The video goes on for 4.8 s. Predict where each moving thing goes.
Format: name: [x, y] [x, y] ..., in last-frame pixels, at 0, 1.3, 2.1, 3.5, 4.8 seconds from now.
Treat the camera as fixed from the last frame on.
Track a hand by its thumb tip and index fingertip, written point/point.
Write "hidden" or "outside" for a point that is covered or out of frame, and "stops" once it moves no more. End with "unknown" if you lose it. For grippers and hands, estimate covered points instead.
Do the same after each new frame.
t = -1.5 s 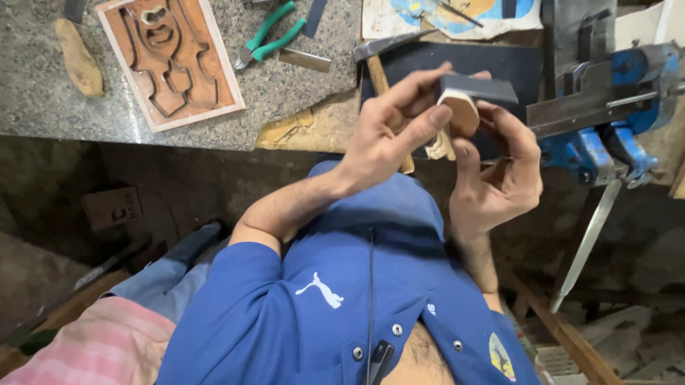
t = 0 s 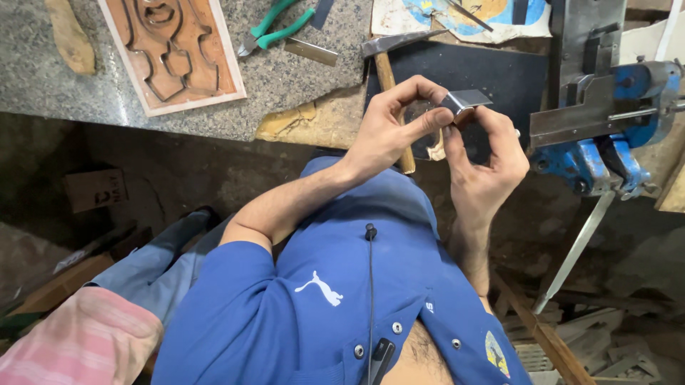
bent steel strip: [464, 101] [450, 86] [453, 100] hidden hidden
small wooden template piece: [462, 115] [450, 98] [462, 110] hidden [442, 144]
wooden-handled hammer: [387, 86] [387, 86] [387, 86] [453, 64] outside
left hand: [445, 117]/[443, 107] [438, 101]/[432, 92] [442, 107]/[435, 97] unknown
right hand: [448, 123]/[473, 107] [438, 108]/[456, 95] [455, 117]/[465, 103] [422, 114]/[450, 84] outside

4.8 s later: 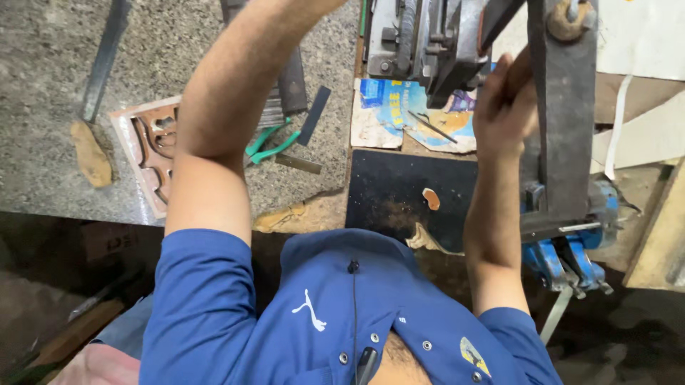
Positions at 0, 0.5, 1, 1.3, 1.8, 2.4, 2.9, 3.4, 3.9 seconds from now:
bent steel strip: hidden hidden [444, 95] [463, 128] [484, 189] [475, 189] [477, 189] [469, 195] [439, 158]
small wooden template piece: [431, 199] [437, 178] [442, 159] [499, 190] [472, 241] [453, 222] [466, 222] [458, 220] [458, 156]
wooden-handled hammer: [514, 80] [421, 192] [405, 231] stops
right hand: [508, 69]/[554, 56] [412, 185]/[431, 154] [439, 164]/[450, 147] [486, 179]/[517, 171] [467, 212]/[507, 214] [440, 207]/[473, 204] [450, 217]/[496, 216] [440, 215]/[482, 213] [455, 158]/[469, 148]

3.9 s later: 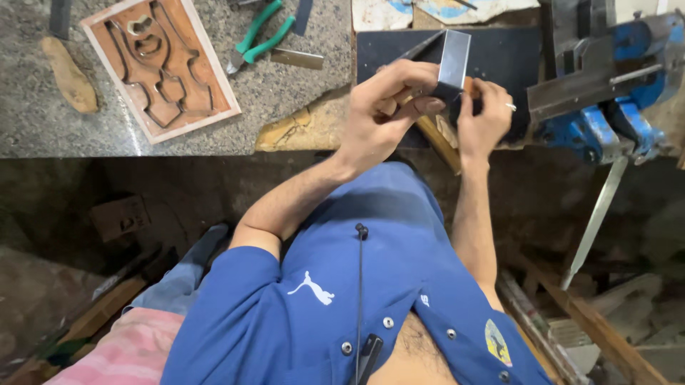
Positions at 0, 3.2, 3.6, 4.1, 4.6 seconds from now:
bent steel strip: [453, 66] hidden [486, 104] [432, 84] [407, 73]
small wooden template piece: [470, 87] [388, 109] [411, 105] [439, 99] [464, 94]
long steel lever of the blue bender: [596, 222] [505, 236] [596, 222] stops
left hand: [434, 103]/[438, 83] [441, 37]/[471, 32] [436, 116]/[459, 115] [411, 93]/[417, 77] [394, 86]/[400, 69]
right hand: [467, 91]/[481, 76] [491, 259]/[514, 262] [494, 141]/[494, 115] [431, 110]/[437, 103] [456, 101]/[472, 83]

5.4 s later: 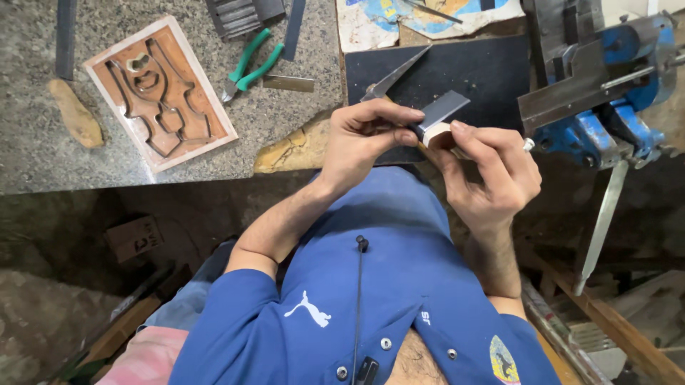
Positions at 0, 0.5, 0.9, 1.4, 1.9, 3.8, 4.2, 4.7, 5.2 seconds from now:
bent steel strip: [439, 111] [437, 107] [444, 105] [458, 108] [446, 112] hidden hidden hidden hidden
small wooden template piece: [439, 135] [428, 126] [438, 129] [452, 132] [445, 133] [426, 122] stops
long steel lever of the blue bender: [601, 227] [601, 227] [601, 227] [601, 227] [601, 227] [522, 231] [500, 266] [498, 262] [515, 240]
left hand: [412, 135]/[415, 113] [419, 139]/[420, 102] [420, 127]/[424, 98] [419, 130]/[436, 97] [419, 129]/[422, 122] [450, 38]/[457, 25] unknown
right hand: [442, 141]/[455, 125] [424, 135]/[443, 125] [453, 139]/[461, 112] [471, 142]/[472, 119] [435, 148]/[461, 123] [498, 252]/[534, 253] [506, 311]/[519, 313] [493, 298]/[505, 302] [496, 265]/[515, 268]

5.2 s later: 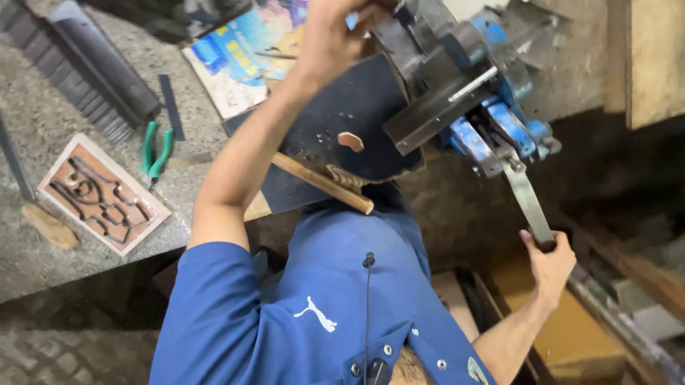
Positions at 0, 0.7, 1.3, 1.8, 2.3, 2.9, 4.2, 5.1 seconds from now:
bent steel strip: hidden [350, 73] [374, 83] [381, 91] [376, 102] [372, 100] [355, 124] [393, 83]
small wooden template piece: [351, 141] [385, 111] [102, 316] [86, 349] [118, 331] [163, 289] [98, 367] [377, 123]
long steel lever of the blue bender: [530, 206] [535, 221] stops
right hand: [525, 231]/[548, 230] [424, 86]/[427, 67] [379, 118]/[378, 102] [383, 128]/[387, 115] [376, 129]/[379, 121] [396, 115]/[396, 72] [400, 134]/[390, 102] [447, 84]/[428, 78]

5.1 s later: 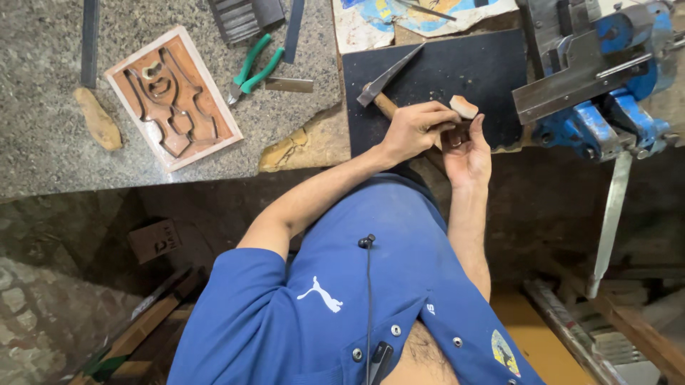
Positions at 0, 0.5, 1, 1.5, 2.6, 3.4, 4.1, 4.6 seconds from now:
bent steel strip: [454, 90] [458, 86] [499, 12] hidden hidden [494, 95] [411, 84] [416, 96]
small wooden template piece: [463, 107] [481, 107] [481, 107] [481, 107] [481, 107] [481, 107] [494, 98] [468, 108]
long steel lever of the blue bender: [609, 222] [609, 222] [554, 247] [524, 252] [532, 247] [611, 224] stops
left hand: [449, 127]/[457, 116] [450, 103]/[456, 92] [482, 27]/[491, 13] [454, 38]/[462, 25] [458, 29]/[468, 18] [466, 92]/[487, 44] [399, 79]/[415, 67] [393, 87]/[415, 75]
right hand: [485, 113]/[467, 104] [540, 171]/[547, 169] [536, 291]/[556, 305] [519, 298]/[535, 309] [523, 285]/[537, 294] [534, 136]/[557, 102] [488, 99]/[493, 86] [479, 105]/[476, 95]

